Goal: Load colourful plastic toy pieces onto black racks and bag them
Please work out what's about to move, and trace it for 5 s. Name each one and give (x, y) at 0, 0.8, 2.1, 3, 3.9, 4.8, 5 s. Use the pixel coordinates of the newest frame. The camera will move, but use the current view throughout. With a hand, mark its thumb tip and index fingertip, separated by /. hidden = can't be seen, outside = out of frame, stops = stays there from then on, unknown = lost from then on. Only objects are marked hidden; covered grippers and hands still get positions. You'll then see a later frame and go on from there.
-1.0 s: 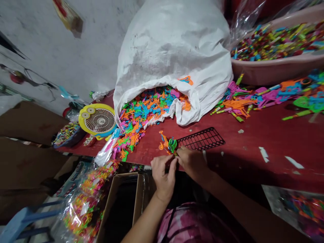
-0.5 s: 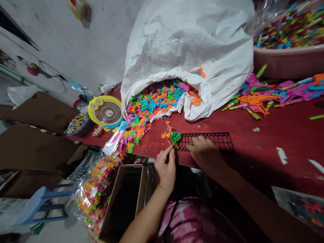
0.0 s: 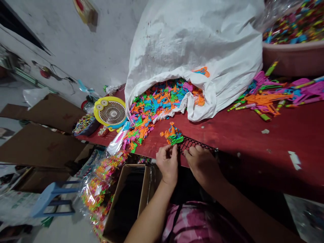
black plastic grid rack: (196, 146) (196, 149) (194, 147) (197, 153) (193, 157) stops
bunch of orange toy pieces: (266, 101) (266, 101) (228, 126) (210, 134) hidden (211, 138) (216, 141)
left hand: (175, 147)/(172, 147) (178, 146)/(172, 144) (186, 141)/(185, 137) (189, 138)/(188, 135) stops
right hand: (189, 158)/(187, 157) (227, 141)/(219, 137) (240, 129)/(241, 127) (205, 142)/(206, 141) unknown

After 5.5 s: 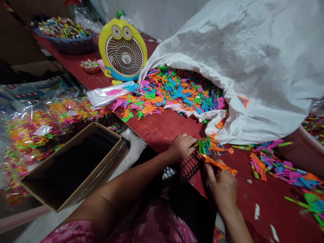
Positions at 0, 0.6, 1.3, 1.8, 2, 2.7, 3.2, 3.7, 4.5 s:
black plastic grid rack: (185, 167) (185, 168) (187, 171) (192, 174) (196, 170) (196, 169) (190, 170) (190, 169) (188, 161)
bunch of orange toy pieces: (219, 164) (217, 161) (213, 158) (211, 154) (218, 152) (222, 153) (219, 156) (219, 154) (199, 147)
left hand: (196, 148)/(196, 147) (196, 149)/(197, 147) (196, 150)/(195, 147) (216, 164)/(218, 146) (228, 159)/(225, 153) (235, 158)/(223, 154) (235, 158)/(224, 155) (234, 157)/(223, 155) (196, 146)/(196, 142)
right hand: (207, 163)/(209, 167) (207, 161)/(210, 173) (208, 160)/(211, 166) (206, 160)/(208, 162) (209, 165)/(210, 164) (215, 162)/(215, 163) (209, 157)/(206, 161) (208, 157)/(205, 159) (266, 171)/(269, 171)

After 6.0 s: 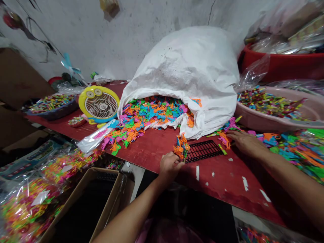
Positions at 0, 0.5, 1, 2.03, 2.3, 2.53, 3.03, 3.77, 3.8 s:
black plastic grid rack: (201, 151) (202, 153) (197, 159) (205, 163) (212, 166) stops
bunch of orange toy pieces: (179, 150) (178, 150) (176, 147) (186, 153) (187, 155) (188, 155) stops
bunch of pink and orange toy pieces: (224, 139) (229, 135) (215, 150) (231, 157) (218, 161) (213, 161) (204, 164) (203, 159) (203, 159)
left hand: (183, 163)/(178, 166) (180, 164)/(176, 166) (181, 161)/(182, 160) (187, 168)/(181, 170) (187, 168)/(182, 171) stops
right hand: (233, 139)/(225, 137) (234, 138)/(231, 136) (211, 161)/(216, 166) (219, 165)/(225, 175) (207, 167)/(210, 177) (202, 168)/(205, 179) (197, 172)/(195, 174) (196, 167)/(202, 178) (196, 167)/(202, 178)

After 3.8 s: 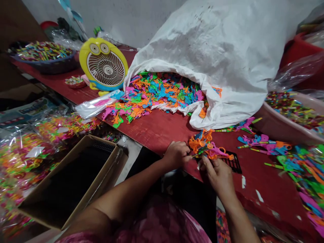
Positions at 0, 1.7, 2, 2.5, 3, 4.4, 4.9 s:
black plastic grid rack: (221, 161) (240, 167) (220, 158) (192, 151) (188, 149) (183, 153) (183, 151)
bunch of orange toy pieces: (196, 144) (210, 141) (198, 139) (189, 130) (185, 127) (177, 125) (182, 124)
bunch of pink and orange toy pieces: (216, 153) hidden (195, 143) (192, 133) (187, 131) (180, 128) (184, 128)
left hand: (192, 157)/(186, 157) (208, 155)/(209, 145) (198, 155)/(200, 148) (183, 141)/(181, 135) (182, 139)/(177, 142) (176, 142)/(170, 130) (178, 140)/(175, 129)

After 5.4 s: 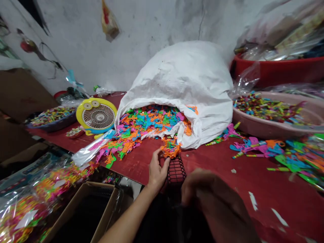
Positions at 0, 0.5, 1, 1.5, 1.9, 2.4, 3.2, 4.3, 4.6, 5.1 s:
black plastic grid rack: (175, 169) (191, 168) (192, 168) (196, 162) (207, 166) (210, 168) (212, 169) (212, 165) stops
bunch of orange toy pieces: (171, 149) (182, 155) (181, 154) (183, 155) (184, 157) (185, 158) (183, 157) (189, 154) (188, 154) (183, 157)
bunch of pink and orange toy pieces: (173, 152) (189, 157) (185, 155) (190, 157) (197, 160) (194, 160) (189, 159) (192, 159) (191, 157) (189, 158)
left hand: (168, 158)/(163, 150) (184, 180)/(182, 170) (181, 170)/(179, 162) (185, 169)/(180, 172) (189, 170)/(181, 173) (187, 170)/(181, 174) (187, 166)/(179, 150) (189, 165)/(192, 158) (189, 164)/(190, 157) (177, 165)/(172, 161)
right hand: (202, 210)/(185, 196) (191, 159)/(191, 144) (181, 155)/(177, 146) (183, 155)/(181, 152) (198, 162)/(201, 154) (188, 169)/(192, 177) (184, 169)/(184, 168) (189, 170)/(186, 170) stops

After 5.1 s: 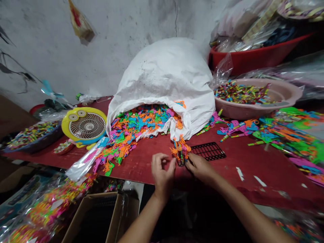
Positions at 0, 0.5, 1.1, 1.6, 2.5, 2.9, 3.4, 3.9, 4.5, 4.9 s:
black plastic grid rack: (204, 153) (205, 153) (199, 172) (199, 170) (186, 164) (185, 166) (183, 170) (182, 176) stops
bunch of orange toy pieces: (178, 149) (179, 149) (176, 147) (177, 145) (182, 144) (183, 144) (188, 144) stops
bunch of pink and orange toy pieces: (184, 150) (185, 149) (180, 149) (181, 147) (185, 147) (186, 147) (191, 147) (194, 146) stops
bunch of blue and orange toy pieces: (251, 126) (251, 126) hidden hidden (210, 142) (225, 146) (218, 151) (205, 160) (204, 159) (196, 158)
left hand: (174, 157)/(169, 156) (181, 162)/(180, 167) (174, 158)/(177, 155) (177, 163)/(175, 149) (179, 154)/(177, 145) (179, 152)/(180, 148) (181, 152)/(183, 148) stops
right hand: (186, 161)/(183, 161) (189, 163)/(185, 161) (241, 132)/(236, 130) (237, 130)/(234, 131) (216, 148)/(217, 149) (213, 153)/(210, 152) (207, 158)/(213, 169) (196, 163)/(195, 162) (194, 163)/(192, 162) (191, 161)/(192, 159)

